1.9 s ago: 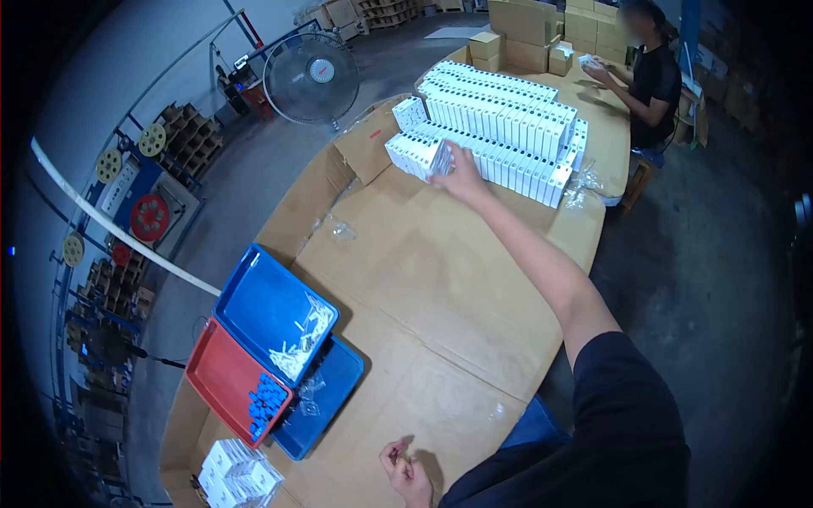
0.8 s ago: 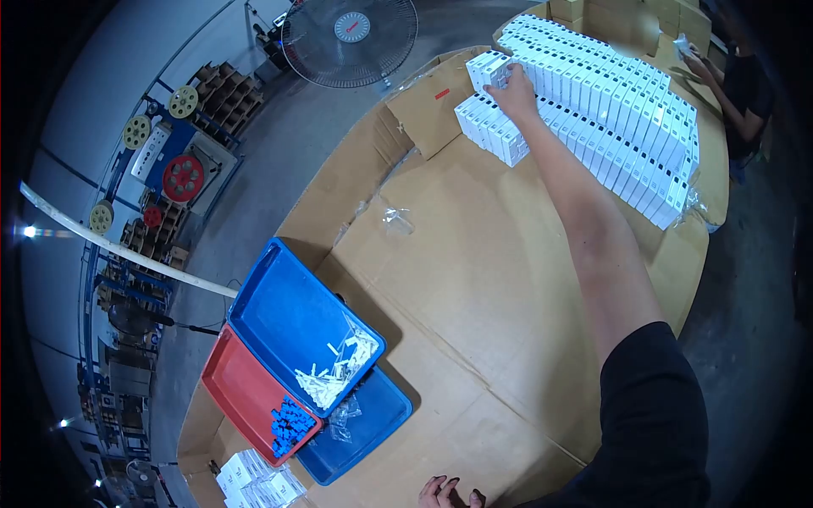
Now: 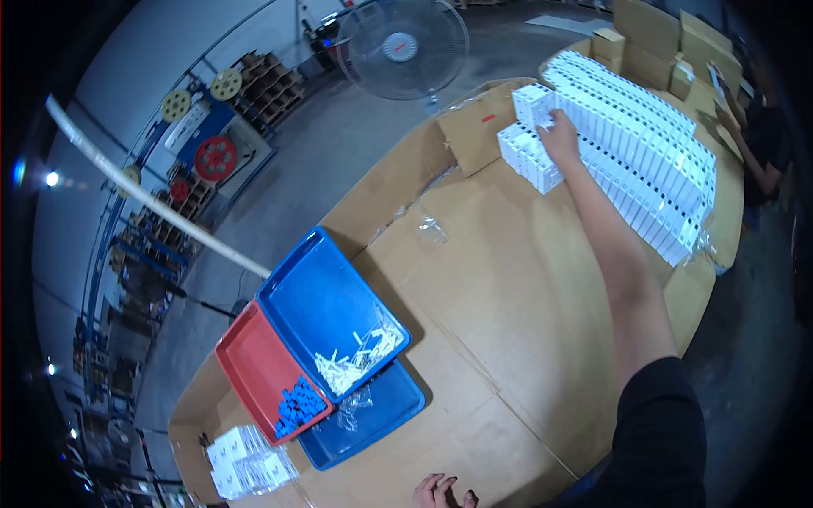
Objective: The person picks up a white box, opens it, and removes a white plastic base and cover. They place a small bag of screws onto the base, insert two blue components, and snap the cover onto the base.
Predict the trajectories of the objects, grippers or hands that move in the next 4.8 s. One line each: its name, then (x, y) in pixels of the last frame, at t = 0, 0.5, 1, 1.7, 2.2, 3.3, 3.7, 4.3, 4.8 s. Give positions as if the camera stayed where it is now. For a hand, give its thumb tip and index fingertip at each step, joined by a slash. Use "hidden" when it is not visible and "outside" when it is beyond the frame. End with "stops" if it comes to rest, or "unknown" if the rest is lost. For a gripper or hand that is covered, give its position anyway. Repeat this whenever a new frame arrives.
white plastic box base: hidden hidden hidden (225, 448) (225, 448) (205, 488) outside outside outside
left hand: (467, 492)/(452, 479) (459, 502)/(445, 495) outside outside outside outside outside outside outside
right hand: (536, 127)/(549, 114) (584, 371)/(582, 360) outside/(451, 502) (221, 471)/(219, 459) (208, 454)/(210, 441) (200, 484)/(191, 467) outside outside outside

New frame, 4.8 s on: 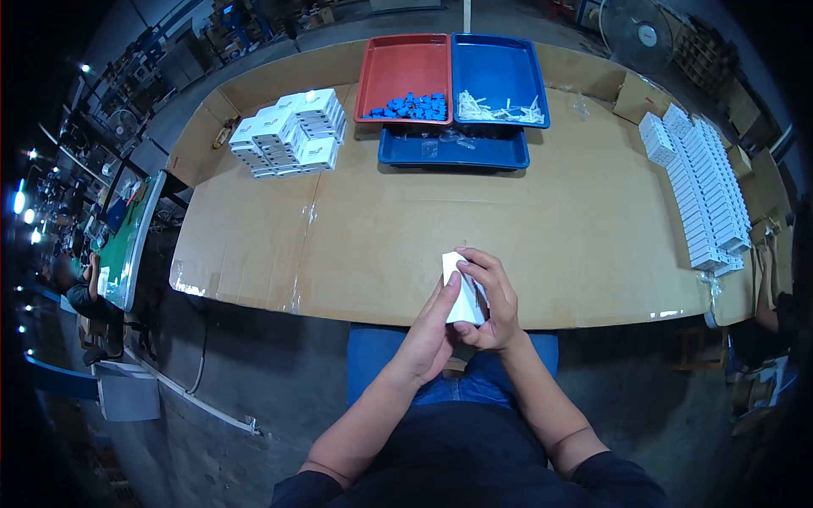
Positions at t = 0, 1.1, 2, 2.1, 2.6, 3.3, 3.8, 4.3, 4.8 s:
white plastic box base: (459, 288) (444, 286) (420, 271) (422, 271) (423, 281) (435, 283) (419, 296) (415, 308) (413, 289)
white square plastic cover: (470, 288) (452, 286) (426, 271) (428, 270) (430, 280) (442, 278) (426, 295) (427, 305) (424, 287)
left hand: (446, 274)/(470, 270) (433, 275)/(457, 274) (419, 275)/(412, 247) (418, 275)/(413, 245) (422, 294)/(415, 255) (445, 306)/(414, 251) (427, 308)/(410, 264) (408, 322)/(408, 272) (431, 328)/(392, 263)
right hand: (448, 327)/(460, 264) (444, 319)/(444, 266) (428, 307)/(431, 265) (429, 306)/(432, 265) (435, 309)/(434, 271) (453, 286)/(436, 270) (424, 310)/(424, 277) (424, 319)/(422, 283) (441, 299)/(430, 277)

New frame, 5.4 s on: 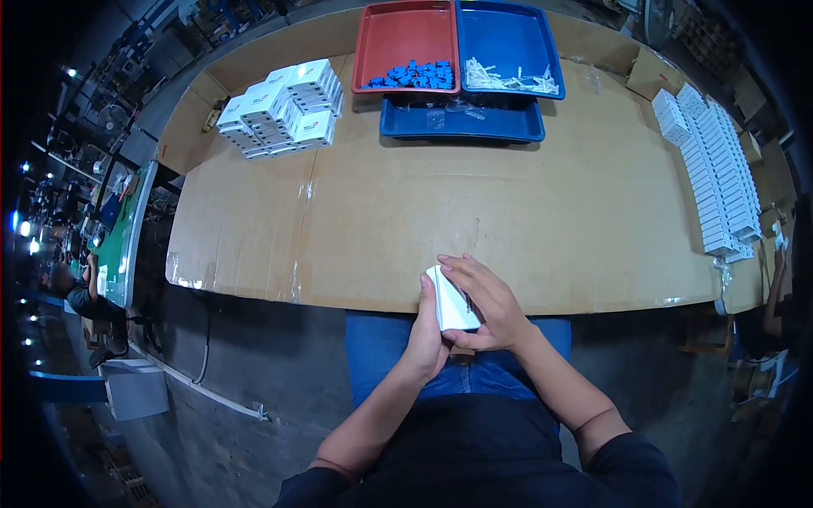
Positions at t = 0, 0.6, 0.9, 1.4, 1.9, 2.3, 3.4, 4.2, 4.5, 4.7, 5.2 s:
white plastic box base: (446, 300) (442, 300) (449, 277) (421, 277) (424, 278) (420, 276) (423, 273) (420, 288) (439, 288) (436, 292) (427, 303)
white square plastic cover: (456, 298) (452, 297) (459, 273) (432, 274) (435, 275) (432, 273) (432, 274) (432, 286) (448, 285) (443, 289) (438, 304)
left hand: (421, 276)/(463, 271) (418, 278)/(455, 272) (470, 294)/(429, 249) (423, 275)/(427, 259) (424, 275)/(437, 267) (424, 275)/(420, 254) (413, 293)/(408, 242) (422, 322)/(404, 252) (454, 321)/(415, 250) (462, 320)/(420, 249) (422, 322)/(417, 267)
right hand: (444, 337)/(443, 269) (440, 334)/(444, 273) (492, 279)/(450, 248) (446, 306)/(439, 268) (449, 302)/(446, 271) (456, 289)/(444, 267) (437, 315)/(438, 276) (440, 327)/(437, 284) (464, 283)/(444, 270) (443, 298)/(439, 272) (434, 313)/(431, 277)

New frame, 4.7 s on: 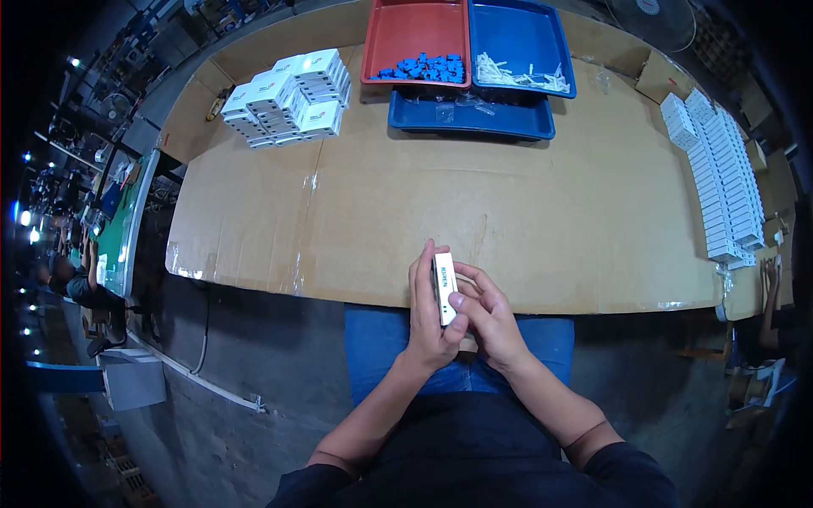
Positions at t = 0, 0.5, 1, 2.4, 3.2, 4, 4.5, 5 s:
white plastic box base: (445, 288) (435, 299) (433, 292) (458, 297) (432, 273) (435, 276) (441, 278) (467, 288)
white square plastic cover: (452, 286) (447, 300) (446, 291) (470, 295) (444, 271) (447, 276) (453, 277) (475, 287)
left hand: (471, 318)/(429, 244) (431, 319)/(426, 262) (440, 320)/(418, 249) (435, 272)/(470, 272) (437, 273)/(435, 256) (435, 277)/(451, 275) (445, 276)/(444, 256) (458, 304)/(442, 244)
right hand: (452, 295)/(447, 268) (442, 309)/(439, 272) (457, 293)/(443, 266) (457, 340)/(465, 270) (454, 302)/(456, 264) (458, 304)/(458, 275) (486, 276)/(474, 264) (472, 307)/(474, 269)

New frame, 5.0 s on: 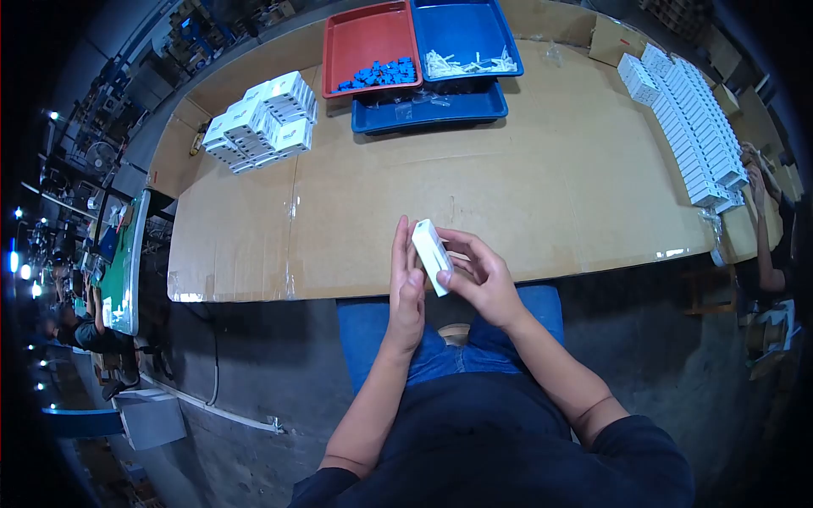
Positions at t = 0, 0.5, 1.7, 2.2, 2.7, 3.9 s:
white plastic box base: (431, 257) (411, 268) (424, 276) (412, 274) (418, 254) (426, 241)
white square plastic cover: (438, 254) (421, 266) (432, 273) (427, 271) (427, 251) (482, 211)
left hand: (420, 268)/(403, 220) (398, 288)/(400, 231) (442, 299)/(408, 235) (405, 299)/(404, 237) (386, 246)/(410, 221) (391, 228)/(421, 212)
right hand: (439, 273)/(438, 240) (428, 304)/(426, 261) (428, 287)/(430, 245) (426, 282)/(427, 237) (428, 294)/(430, 227) (481, 203)/(483, 175)

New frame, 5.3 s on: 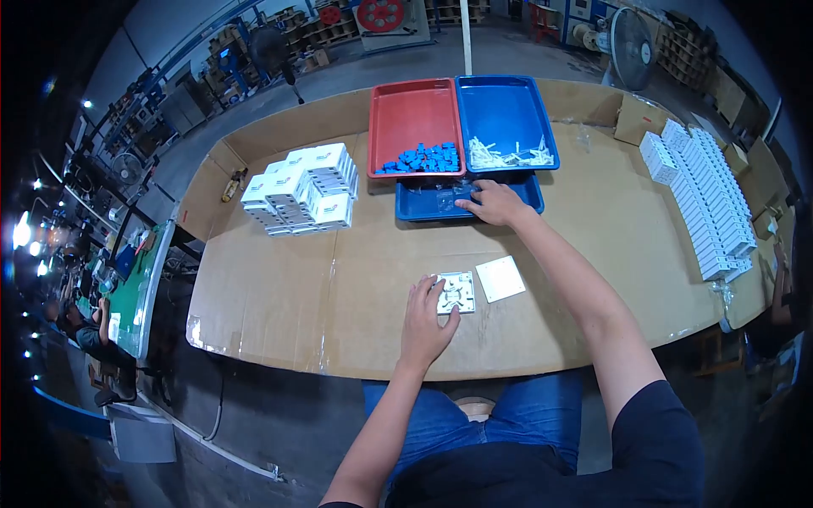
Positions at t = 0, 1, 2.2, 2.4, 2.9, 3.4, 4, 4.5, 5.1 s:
small clear bag of screws: (465, 194) (482, 324) (490, 318) (494, 318) (492, 319) (489, 319) (481, 333) (473, 335) (476, 346)
left hand: (455, 309)/(441, 283) (470, 318)/(474, 318) (491, 338)/(484, 332) (491, 340)/(484, 332) (487, 339)/(483, 335) (491, 338)/(486, 336) (468, 331)/(476, 326) (465, 329)/(458, 313) (493, 357)/(484, 331)
right hand: (459, 205)/(476, 198) (496, 316)/(495, 302) (495, 328)/(493, 325) (497, 329)/(493, 330) (496, 330)/(491, 331) (501, 325)/(500, 320) (493, 334)/(491, 317) (494, 332)/(485, 325) (489, 338)/(486, 334)

